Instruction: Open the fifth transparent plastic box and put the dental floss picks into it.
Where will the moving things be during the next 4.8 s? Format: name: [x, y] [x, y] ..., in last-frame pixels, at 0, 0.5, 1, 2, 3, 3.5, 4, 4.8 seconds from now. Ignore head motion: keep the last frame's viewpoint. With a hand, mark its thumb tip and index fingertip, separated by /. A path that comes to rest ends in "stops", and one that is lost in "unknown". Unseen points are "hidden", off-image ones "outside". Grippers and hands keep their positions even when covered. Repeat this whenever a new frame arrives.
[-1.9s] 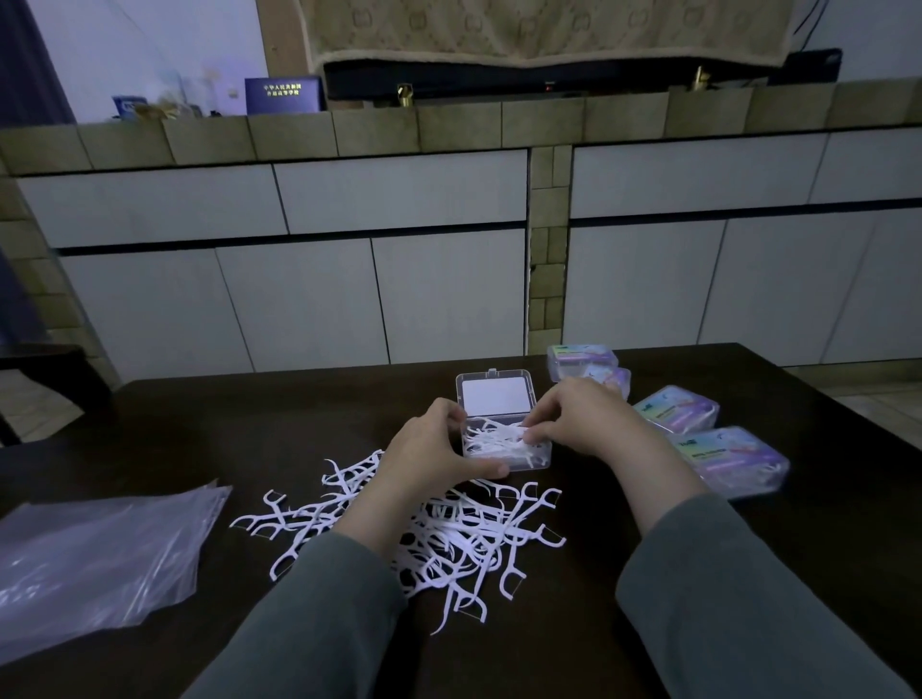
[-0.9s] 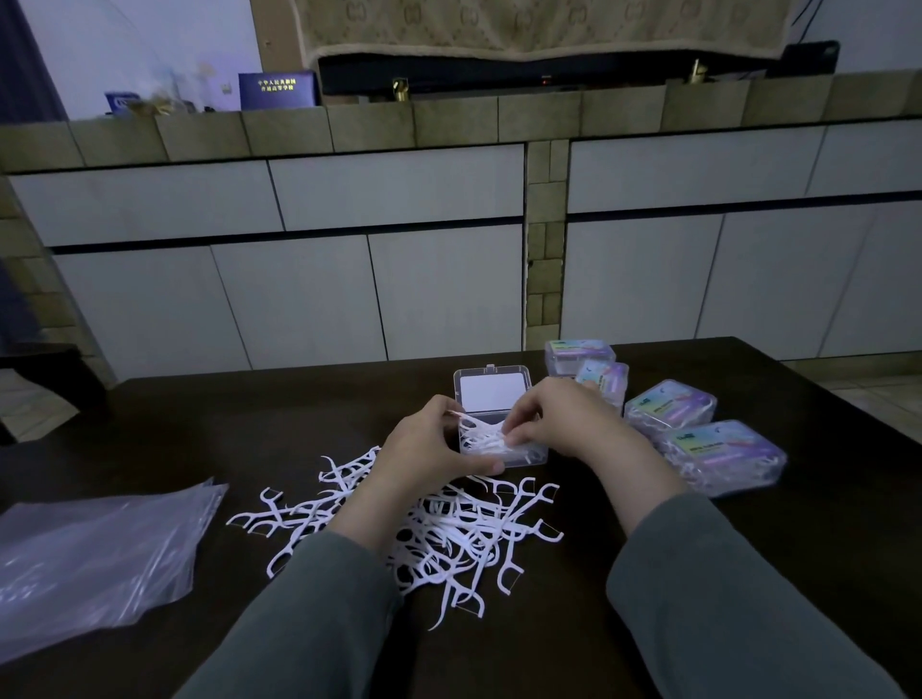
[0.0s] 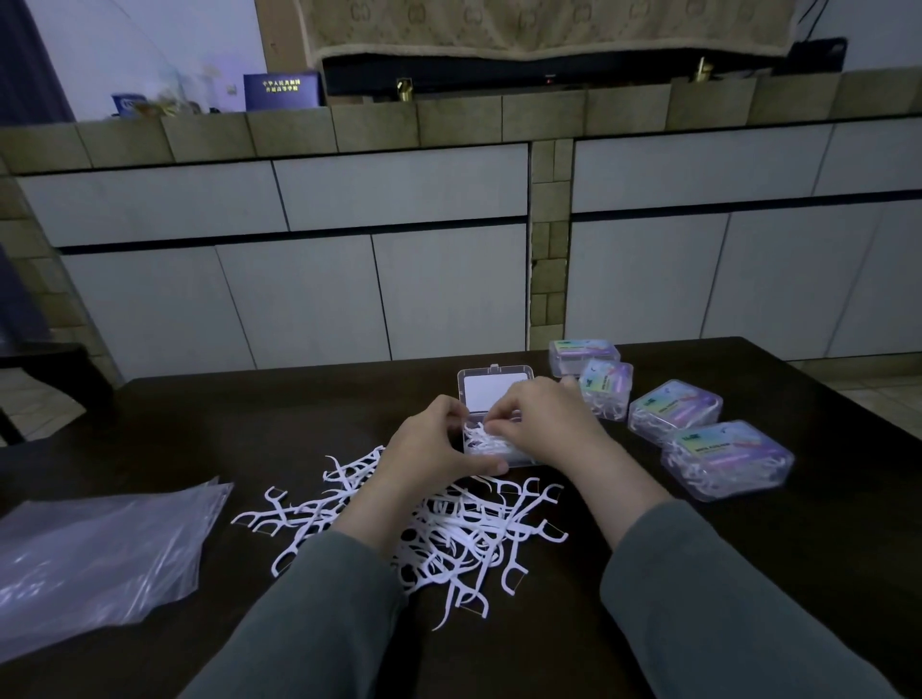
pile of white floss picks: [454, 530] [454, 530] [454, 530] [454, 530] [454, 530] [454, 530] [421, 529] [445, 526]
left hand: [508, 467]/[472, 408] [506, 468]/[472, 410] [506, 466]/[471, 409] [506, 468]/[472, 412] [508, 468]/[474, 414] [477, 446]/[466, 422] [387, 553]/[409, 487] [402, 475]/[400, 472]
right hand: [482, 415]/[480, 414] [516, 439]/[513, 434] [526, 428]/[514, 432] [484, 425]/[476, 423] [493, 429]/[495, 429] [472, 430]/[480, 424] [448, 531]/[462, 484] [444, 454]/[455, 453]

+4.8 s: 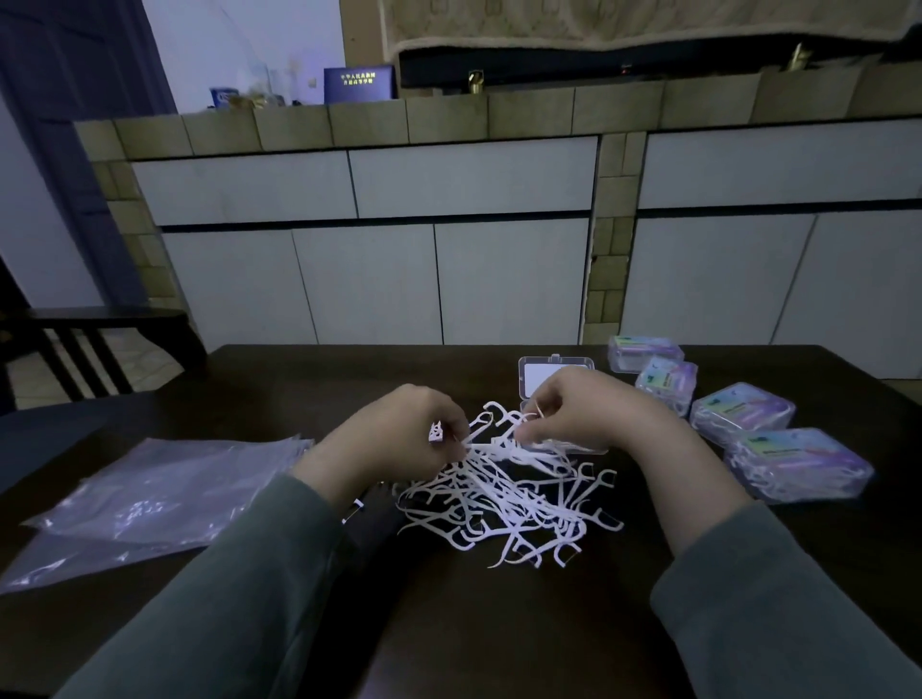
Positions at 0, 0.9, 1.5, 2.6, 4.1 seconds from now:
clear plastic floss box: [555, 389] [555, 389] [555, 389] [589, 408] [579, 408]
small bunch of white floss picks: [490, 429] [531, 356] [534, 356] [574, 387] [561, 413]
left hand: [466, 447]/[466, 443] [512, 374]/[518, 375] [526, 369]/[530, 368] [572, 380]/[566, 379] [559, 403]/[563, 391]
right hand: [508, 431]/[517, 431] [551, 364]/[551, 359] [533, 382]/[538, 387] [575, 449]/[587, 374] [578, 449]/[588, 380]

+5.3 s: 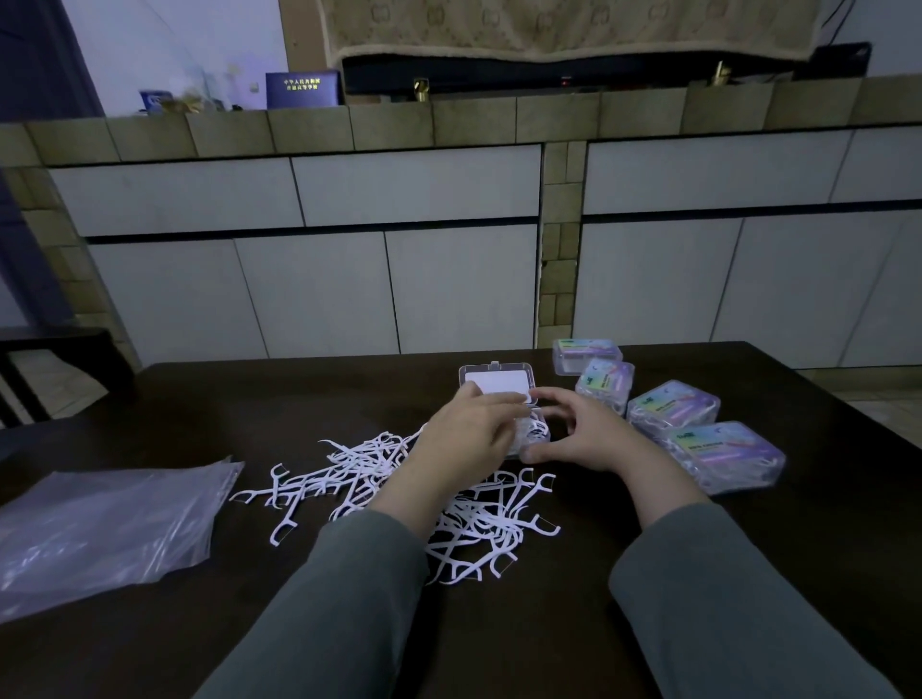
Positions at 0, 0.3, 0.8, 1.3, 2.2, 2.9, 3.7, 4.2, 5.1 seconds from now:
small bunch of white floss picks: hidden hidden hidden hidden hidden hidden [409, 474] [420, 477] [443, 374]
left hand: [513, 414]/[536, 400] [501, 415]/[513, 402] [474, 402]/[479, 388] [458, 399]/[464, 388] [502, 404]/[512, 388] [476, 407]/[489, 393] [424, 489]/[445, 463] [421, 477]/[436, 476] [431, 379]/[439, 379]
right hand: [518, 454]/[527, 385] [518, 455]/[530, 386] [517, 453]/[529, 385] [517, 455]/[528, 386] [517, 456]/[528, 385] [517, 457]/[530, 386] [480, 467]/[483, 458] [478, 499]/[477, 484] [491, 408]/[489, 405]

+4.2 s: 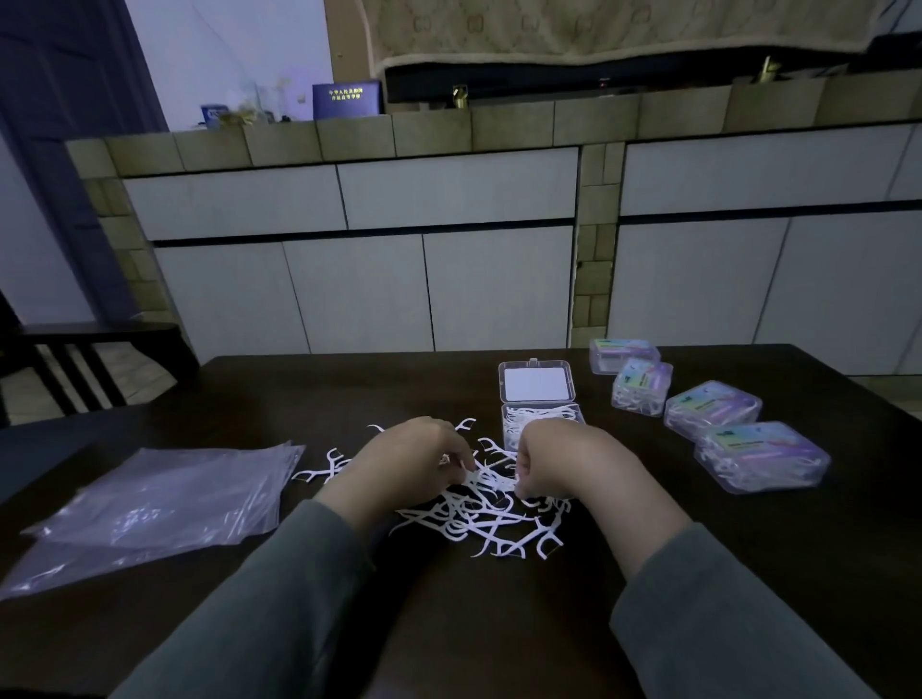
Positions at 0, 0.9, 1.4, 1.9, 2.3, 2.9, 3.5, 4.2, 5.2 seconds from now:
clear plastic floss box: [540, 408] [540, 408] [544, 408] [561, 410] [546, 409] [549, 397] [555, 402] [543, 412] [543, 413]
small bunch of white floss picks: [464, 464] [487, 368] [499, 355] [568, 398] [553, 408] hidden hidden hidden hidden
left hand: [465, 465]/[479, 464] [477, 373]/[484, 373] [489, 359]/[495, 358] [561, 384]/[561, 380] [537, 384]/[533, 383] [569, 409]/[573, 406] [569, 422]/[575, 412] [514, 396]/[522, 389] [515, 409]/[513, 415]
right hand: [520, 487]/[517, 473] [531, 402]/[529, 399] [555, 417]/[563, 379] [561, 443]/[567, 384] [564, 444]/[567, 384] stops

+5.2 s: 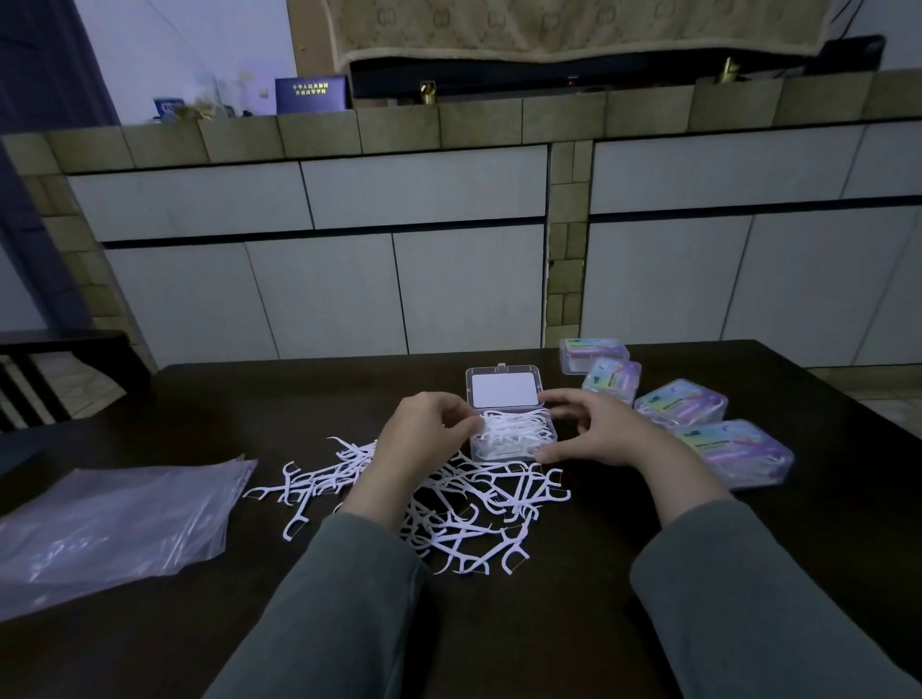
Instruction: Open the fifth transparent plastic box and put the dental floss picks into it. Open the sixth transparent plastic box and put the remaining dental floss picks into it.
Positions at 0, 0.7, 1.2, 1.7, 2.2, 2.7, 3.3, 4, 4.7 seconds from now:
clear plastic floss box: [510, 418] [515, 430] [517, 424] [519, 424] [518, 419] [513, 410] [513, 394] [479, 390] [479, 390]
clear plastic floss box: [594, 353] [594, 353] [594, 353] [594, 353] [594, 353] [594, 353] [594, 353] [598, 352] [580, 376]
clear plastic floss box: [612, 379] [612, 379] [612, 379] [612, 379] [612, 379] [612, 379] [638, 378] [666, 385] [666, 385]
left hand: [481, 414]/[480, 421] [503, 416]/[505, 394] [501, 433]/[511, 412] [504, 430]/[510, 414] [507, 420]/[507, 399] [499, 414]/[498, 400] [513, 414]/[512, 380] [591, 358]/[582, 332] [560, 376]/[566, 366]
right hand: [534, 454]/[537, 390] [531, 450]/[548, 388] [531, 446]/[537, 389] [530, 445]/[537, 392] [533, 439]/[542, 387] [542, 413]/[542, 370] [616, 418]/[618, 384] [606, 375]/[619, 336] [595, 383]/[604, 363]

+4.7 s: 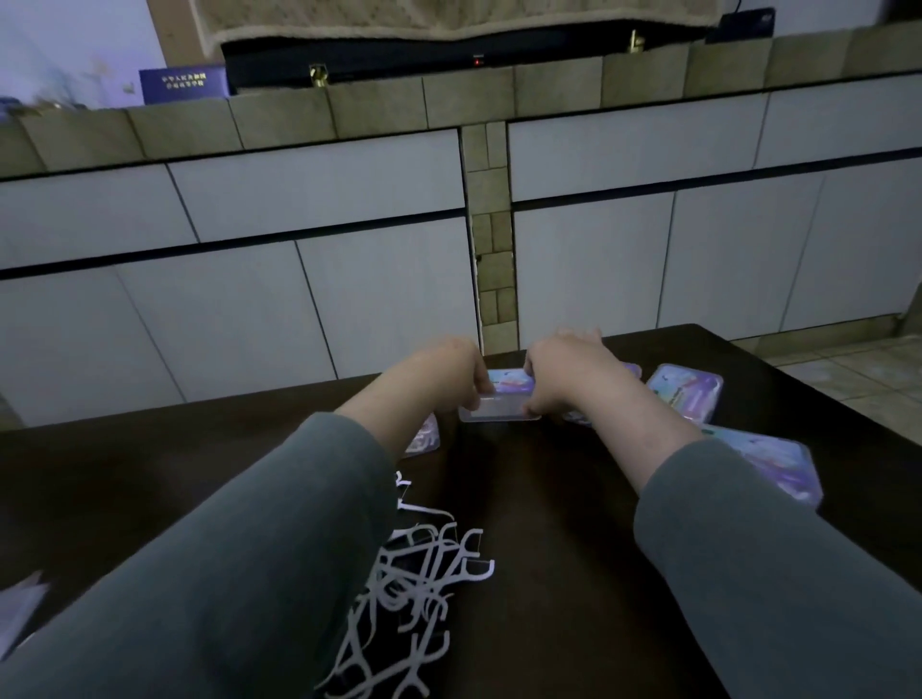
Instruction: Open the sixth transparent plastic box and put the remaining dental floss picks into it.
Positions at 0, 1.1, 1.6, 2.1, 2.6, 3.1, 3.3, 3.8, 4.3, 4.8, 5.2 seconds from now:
clear plastic floss box: [503, 395] [493, 468] [479, 459] [478, 461] [463, 466] stops
pile of white floss picks: [406, 584] [406, 584] [406, 584] [406, 584] [406, 584] [406, 584] [198, 607] [219, 597] [249, 582] [289, 561] [299, 564]
left hand: [480, 397]/[487, 382] [511, 477]/[504, 420] [449, 395]/[450, 371] [453, 423]/[434, 353] [328, 457]/[338, 438] [75, 622]/[84, 619] [71, 628]/[82, 625] [210, 645]/[204, 585] [209, 613]/[267, 525] [237, 557]/[259, 537] [210, 534]/[218, 511]
right hand: [523, 401]/[531, 374] [499, 509]/[504, 442] [500, 506]/[507, 429] [498, 503]/[505, 436] [424, 508]/[433, 453] [280, 506]/[279, 468] [218, 523]/[231, 475] [224, 603]/[279, 535] [263, 598]/[313, 539] [306, 541]/[335, 502] [314, 525]/[350, 491]

